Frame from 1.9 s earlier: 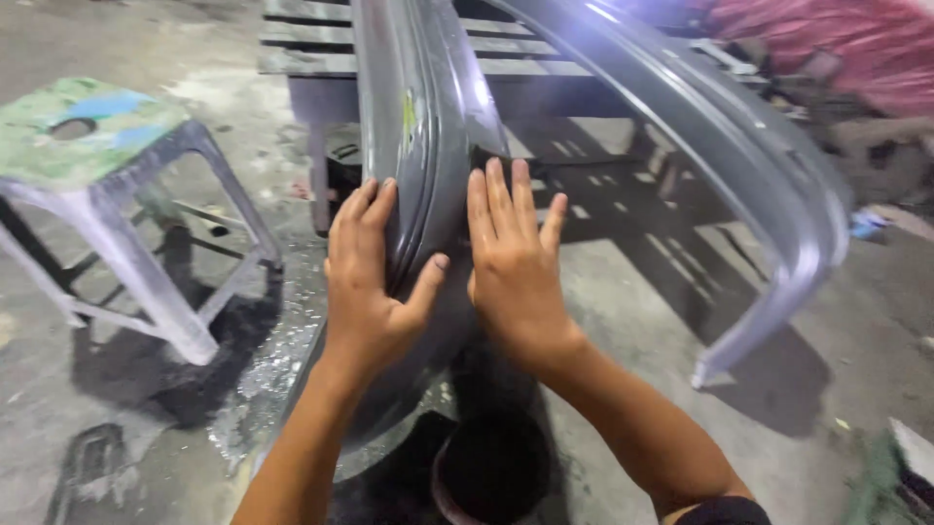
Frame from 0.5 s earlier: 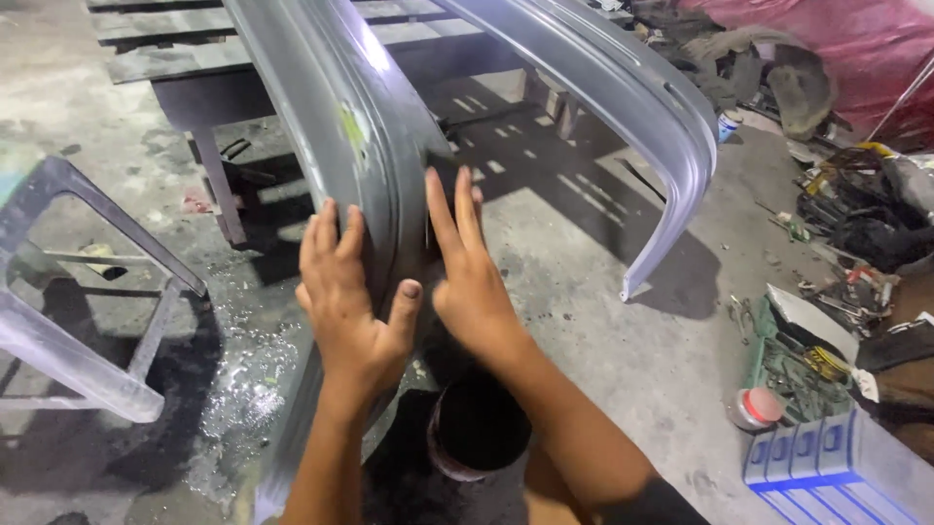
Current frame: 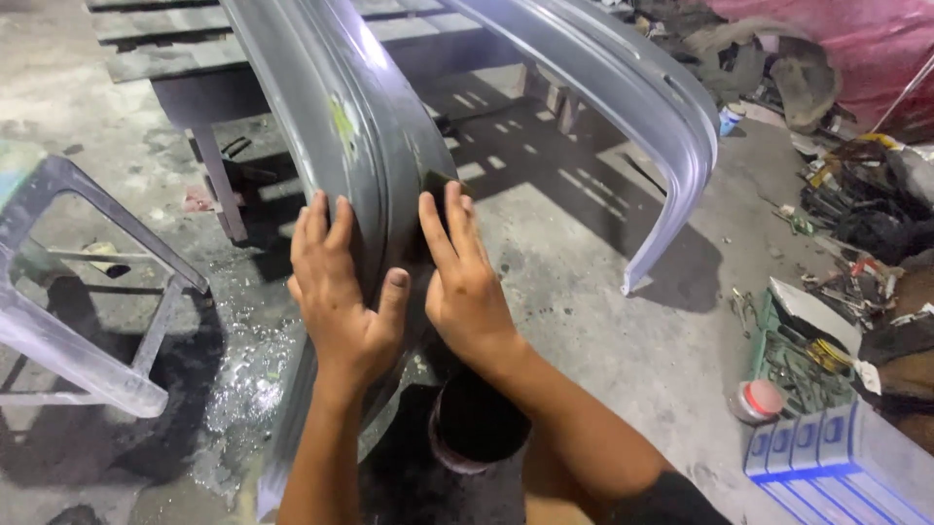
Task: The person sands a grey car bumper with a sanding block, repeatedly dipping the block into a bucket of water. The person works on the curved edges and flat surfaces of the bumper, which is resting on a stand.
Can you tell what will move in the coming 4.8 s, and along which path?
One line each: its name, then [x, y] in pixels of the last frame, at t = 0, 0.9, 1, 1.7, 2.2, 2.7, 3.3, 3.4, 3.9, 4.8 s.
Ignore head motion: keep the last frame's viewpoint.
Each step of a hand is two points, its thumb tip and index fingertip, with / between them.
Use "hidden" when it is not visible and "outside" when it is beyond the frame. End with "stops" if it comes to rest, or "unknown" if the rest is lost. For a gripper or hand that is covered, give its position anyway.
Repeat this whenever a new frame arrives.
sanding block wrapped in dark sandpaper: [435, 198] [483, 303] [484, 302] [452, 182] [448, 179] [438, 176] [437, 159] [438, 195] [430, 153] [406, 96]
left hand: [409, 273]/[343, 200] [490, 328]/[487, 263] [494, 322]/[490, 252] [402, 263]/[351, 203] [407, 259]/[345, 201] [405, 260]/[340, 201] [405, 261]/[338, 202] [403, 261]/[340, 204] [398, 264]/[336, 207] [395, 259]/[337, 210]
right hand: [453, 262]/[419, 200] [489, 336]/[482, 341] [479, 332]/[471, 343] [452, 196]/[457, 135] [443, 183]/[451, 178] [436, 172]/[434, 173] [419, 161]/[435, 139] [422, 197]/[437, 174] [425, 154]/[436, 135] [398, 101]/[391, 100]

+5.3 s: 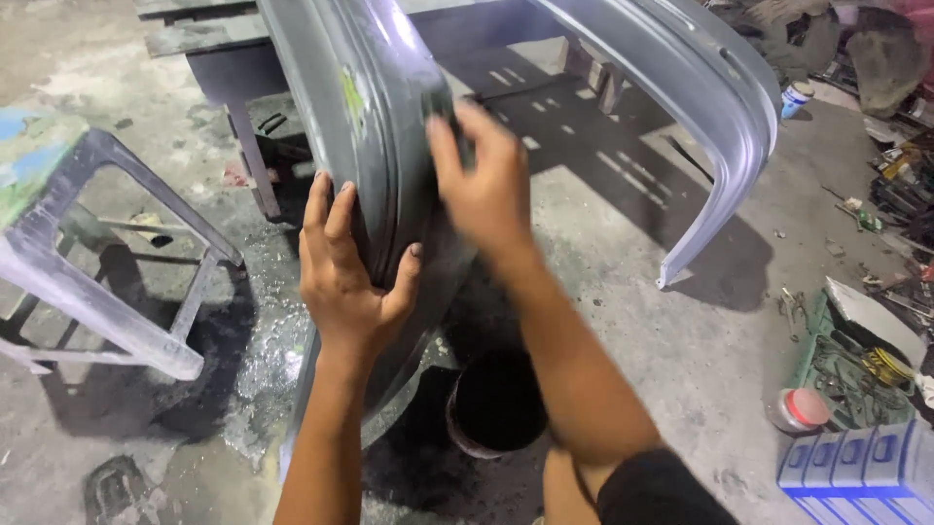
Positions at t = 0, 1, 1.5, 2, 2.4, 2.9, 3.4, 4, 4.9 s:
sanding block wrapped in dark sandpaper: [444, 125] [437, 88] [453, 246] [572, 168] [537, 183] [536, 172] [547, 166] [521, 162] [475, 168]
left hand: [417, 246]/[350, 185] [400, 242]/[353, 189] [418, 237]/[359, 177] [432, 197]/[382, 143] [467, 130]/[418, 60] [469, 153]/[423, 105] [459, 136]/[418, 66] [462, 190]/[404, 137] [443, 205]/[386, 144]
right hand: [427, 121]/[427, 104] [421, 82]/[416, 90] [444, 247]/[441, 233] [572, 169]/[567, 161] [536, 184]/[521, 179] [535, 180]/[529, 150] [550, 177]/[538, 158] [534, 181]/[515, 143] [485, 184]/[454, 182]

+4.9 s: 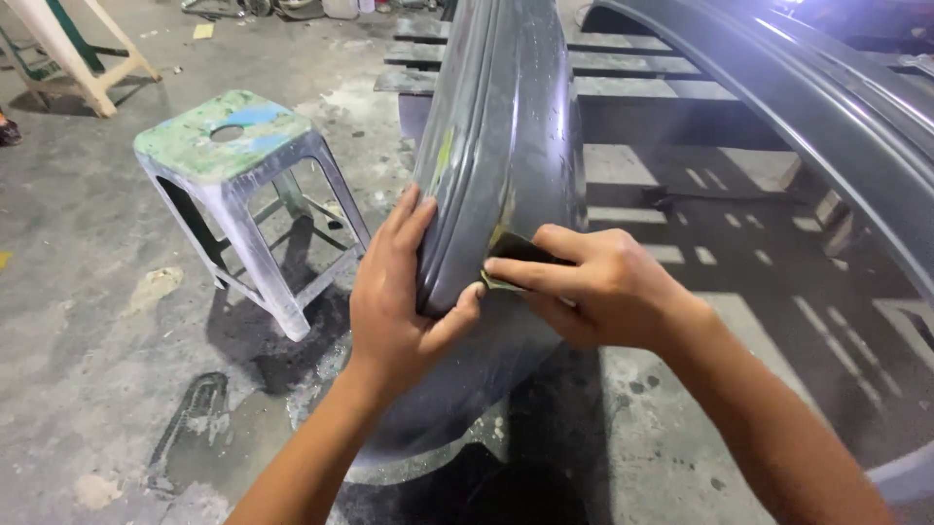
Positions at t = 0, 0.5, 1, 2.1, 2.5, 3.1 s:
sanding block wrapped in dark sandpaper: [522, 262] [529, 229] [533, 217] [541, 205] [563, 159] [596, 200]
left hand: [475, 288]/[430, 207] [476, 289]/[434, 208] [478, 283]/[433, 204] [477, 286]/[434, 207] [479, 285]/[436, 204] [512, 233]/[468, 181]
right hand: [529, 284]/[492, 269] [537, 255]/[507, 247] [541, 241]/[509, 231] [545, 228]/[516, 216] [557, 184]/[538, 154] [588, 203]/[593, 241]

